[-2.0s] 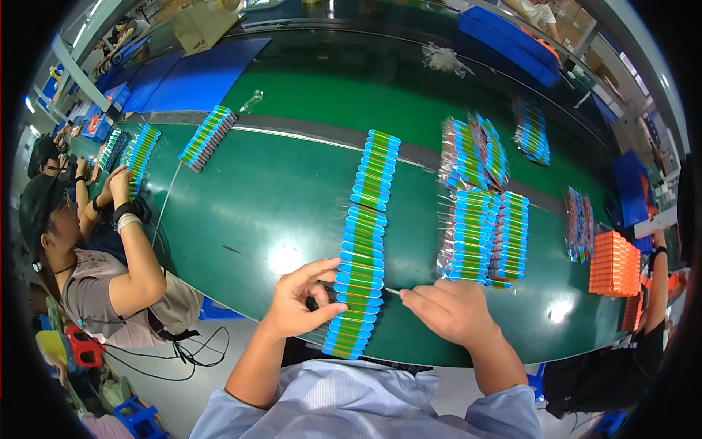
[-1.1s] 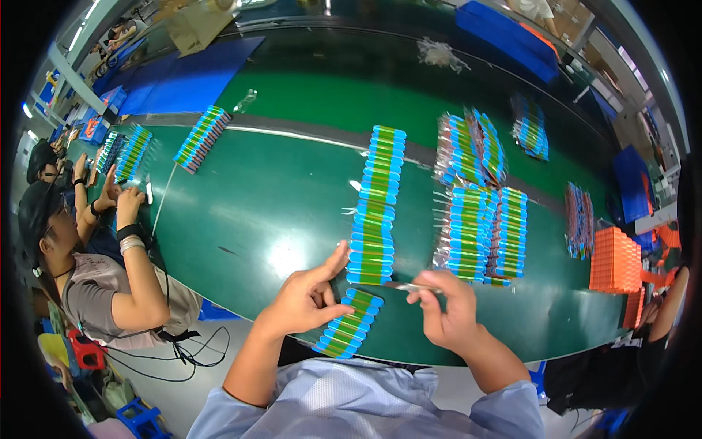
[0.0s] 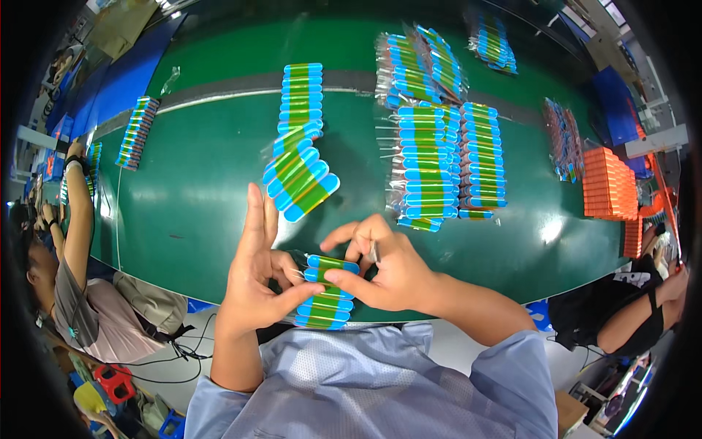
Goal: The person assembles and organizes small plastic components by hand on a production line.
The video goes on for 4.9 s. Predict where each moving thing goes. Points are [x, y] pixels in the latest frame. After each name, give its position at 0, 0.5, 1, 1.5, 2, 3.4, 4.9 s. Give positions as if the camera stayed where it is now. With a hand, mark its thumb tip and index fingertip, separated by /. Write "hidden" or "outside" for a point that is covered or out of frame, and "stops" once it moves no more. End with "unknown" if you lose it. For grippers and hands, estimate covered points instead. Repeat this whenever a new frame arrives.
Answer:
small blade with white taped handle: [374, 251] [456, 219] [474, 192] [487, 172] [510, 202] [419, 172] hidden
short taped strip of blue-green pieces: [327, 292] [359, 254] [423, 169] [423, 169] hidden hidden hidden
taped strip of blue-green pieces: [297, 176] [250, 163] [295, 193] [279, 172] stops
taped strip of blue-green pieces: [302, 95] [302, 95] [318, 97] [296, 92] stops
neat stack of blue-green strips: [426, 162] [426, 162] [426, 162] [426, 162] [432, 179] [360, 180] [355, 186]
left hand: [317, 285]/[249, 186] [223, 319]/[220, 184] [271, 221]/[266, 210] [382, 176]/[342, 120] [400, 160]/[391, 147] [328, 153]/[301, 114] [285, 193]/[313, 122]
right hand: [329, 275]/[349, 241] [383, 249]/[433, 219] [462, 136]/[501, 124] [441, 177]/[472, 167] [475, 206]/[495, 196] [379, 199]/[412, 158] [362, 186]/[384, 170]

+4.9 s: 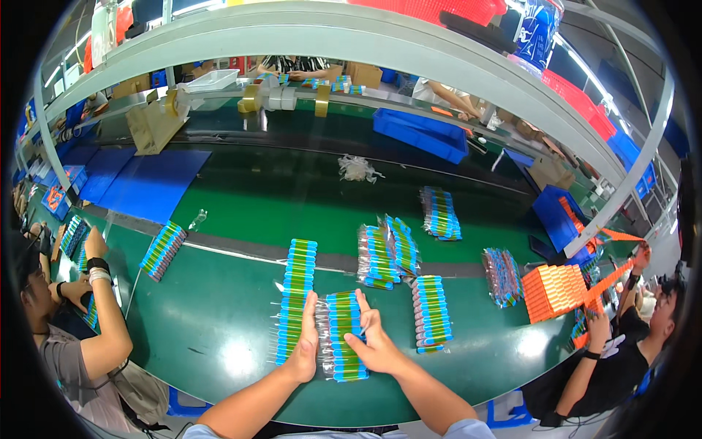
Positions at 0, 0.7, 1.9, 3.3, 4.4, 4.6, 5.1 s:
small blade with white taped handle: hidden hidden [362, 322] [417, 226] hidden hidden [409, 226]
neat stack of blue-green strips: [342, 336] [339, 333] [339, 348] [374, 328] stops
left hand: [304, 338]/[315, 292] [344, 386]/[309, 309] [343, 345]/[327, 306] [353, 268]/[357, 250] [382, 259]/[378, 224] [366, 260]/[364, 230] [360, 268]/[358, 253]
right hand: [347, 336]/[362, 326] [330, 343]/[354, 321] [353, 349]/[375, 323] [406, 238]/[420, 236] [418, 248]/[423, 236] [409, 240]/[419, 227] [397, 243]/[416, 237]

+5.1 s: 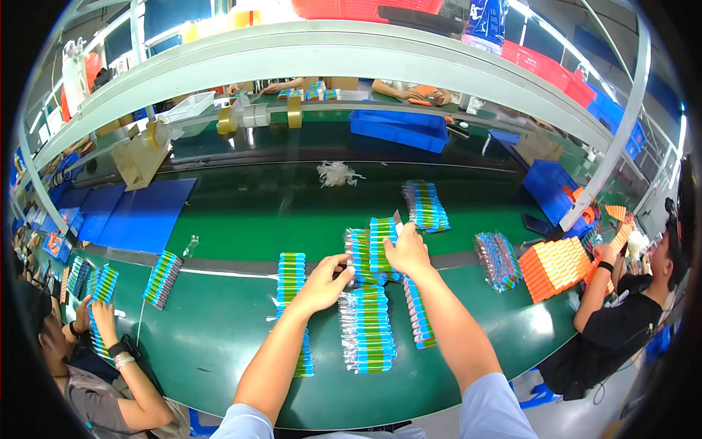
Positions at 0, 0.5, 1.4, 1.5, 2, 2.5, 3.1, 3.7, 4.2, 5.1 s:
small blade with white taped handle: [398, 223] [370, 227] [382, 230] [380, 233] [372, 240] [380, 240] [385, 240] [390, 240] [411, 229] [388, 233]
loose pile of blue-green strips: [373, 250] [354, 245] [354, 249] [355, 248] [357, 250] stops
left hand: [353, 271]/[350, 257] [352, 266]/[337, 247] [359, 274]/[349, 246] [360, 273]/[349, 242] [360, 277]/[357, 248] [360, 277]/[357, 250] unknown
right hand: [389, 241]/[407, 233] [363, 237]/[373, 234] [370, 236]/[371, 237] [367, 242]/[370, 238] [369, 243]/[372, 242] [376, 237]/[381, 240] [369, 248]/[378, 245] [383, 241]/[387, 253] [416, 222]/[419, 234] [378, 236]/[371, 233]

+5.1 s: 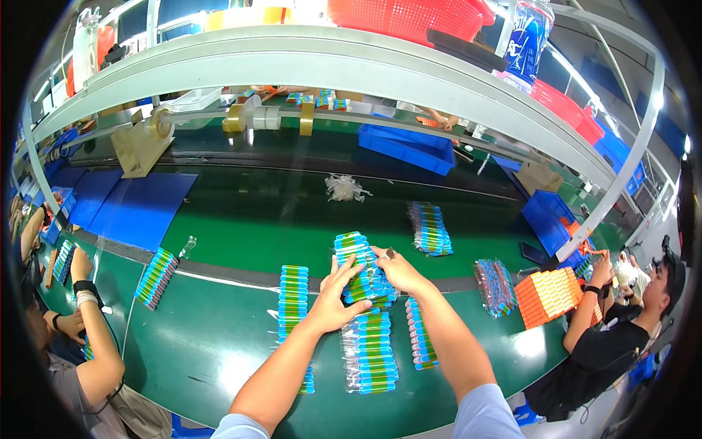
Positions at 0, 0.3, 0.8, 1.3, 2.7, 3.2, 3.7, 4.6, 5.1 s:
small blade with white taped handle: [389, 254] hidden hidden hidden hidden [413, 251] [384, 293] [314, 381] [339, 368]
taped strip of blue-green pieces: [292, 333] [292, 333] [292, 333] [292, 333] [292, 333] [292, 333] [292, 333] [281, 372] [277, 377]
taped strip of blue-green pieces: [294, 292] [294, 292] [294, 292] [294, 292] [294, 292] [294, 292] [294, 292] [283, 304] [284, 305]
loose pile of blue-green strips: [363, 270] [374, 266] [365, 273] [373, 269] [386, 266] [373, 249] [373, 271] stops
left hand: [369, 307]/[362, 267] [365, 295]/[357, 260] [364, 309]/[349, 255] [243, 250]/[304, 247] [92, 400]/[164, 434] unknown
right hand: [379, 257]/[372, 252] [407, 243]/[402, 242] [360, 273]/[383, 248] [377, 254]/[405, 241] [403, 261]/[431, 251] [384, 255]/[409, 245] [354, 307]/[374, 299] [284, 397]/[305, 384] [334, 377]/[342, 364]

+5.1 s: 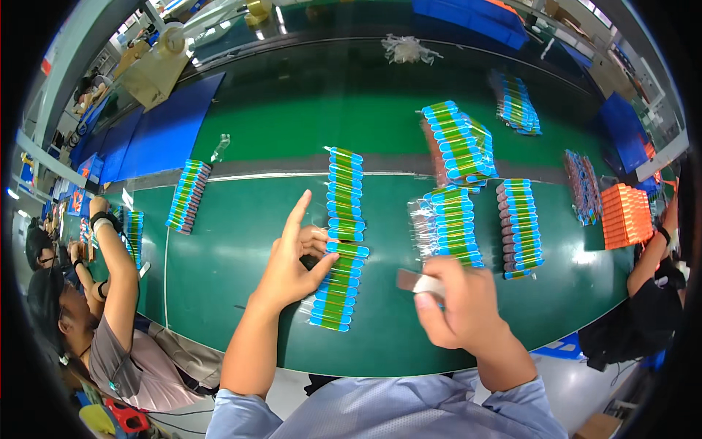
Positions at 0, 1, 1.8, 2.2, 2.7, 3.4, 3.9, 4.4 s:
small blade with white taped handle: [421, 283] [391, 270] [405, 286] [385, 300] [414, 274] [449, 240] [460, 257] [472, 276]
taped strip of blue-green pieces: [339, 288] [378, 302] [382, 315] [344, 307] [447, 306] hidden hidden hidden
taped strip of blue-green pieces: [346, 194] [373, 208] [387, 218] [316, 167] [371, 189] [424, 268] [375, 308] [415, 320]
left hand: [336, 257]/[313, 196] [351, 294]/[341, 233] [362, 306]/[362, 231] [314, 280]/[273, 188] [299, 297]/[314, 200] [352, 352]/[368, 302] [305, 247]/[298, 206] [307, 236]/[294, 203]
right hand: [414, 295]/[427, 277] [406, 282]/[410, 275] [420, 288]/[418, 278] [360, 334]/[389, 286] [387, 302]/[414, 284] [412, 279]/[441, 260] [361, 325]/[385, 294] [425, 296]/[456, 264]

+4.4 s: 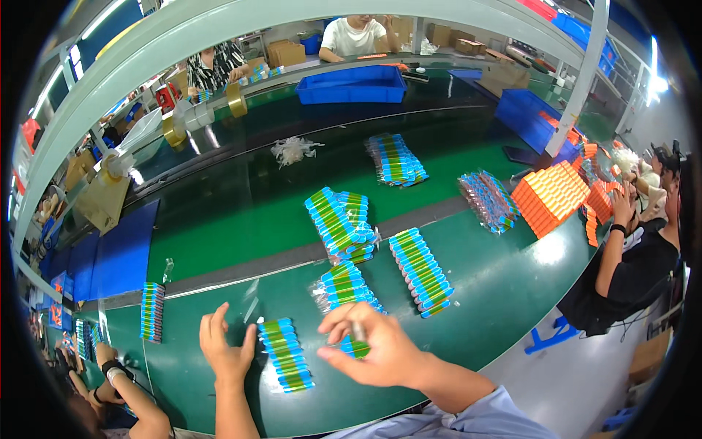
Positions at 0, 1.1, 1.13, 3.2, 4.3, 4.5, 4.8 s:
small blade with white taped handle: [358, 329] [407, 342] stops
taped strip of blue-green pieces: [285, 354] [285, 354] [285, 354] [296, 420] stops
row of orange-backed blue pieces: hidden hidden hidden [320, 364] [297, 377] [292, 395] [296, 393]
left hand: [246, 330]/[226, 306] [287, 350]/[268, 321] [287, 348]/[266, 319] [321, 420]/[327, 406] [313, 413]/[312, 401] stops
right hand: [323, 353]/[339, 324] [413, 352]/[431, 331] [415, 352]/[434, 329] [320, 353]/[324, 338] [282, 381]/[294, 359] [293, 391]/[288, 372] [304, 390]/[293, 384]

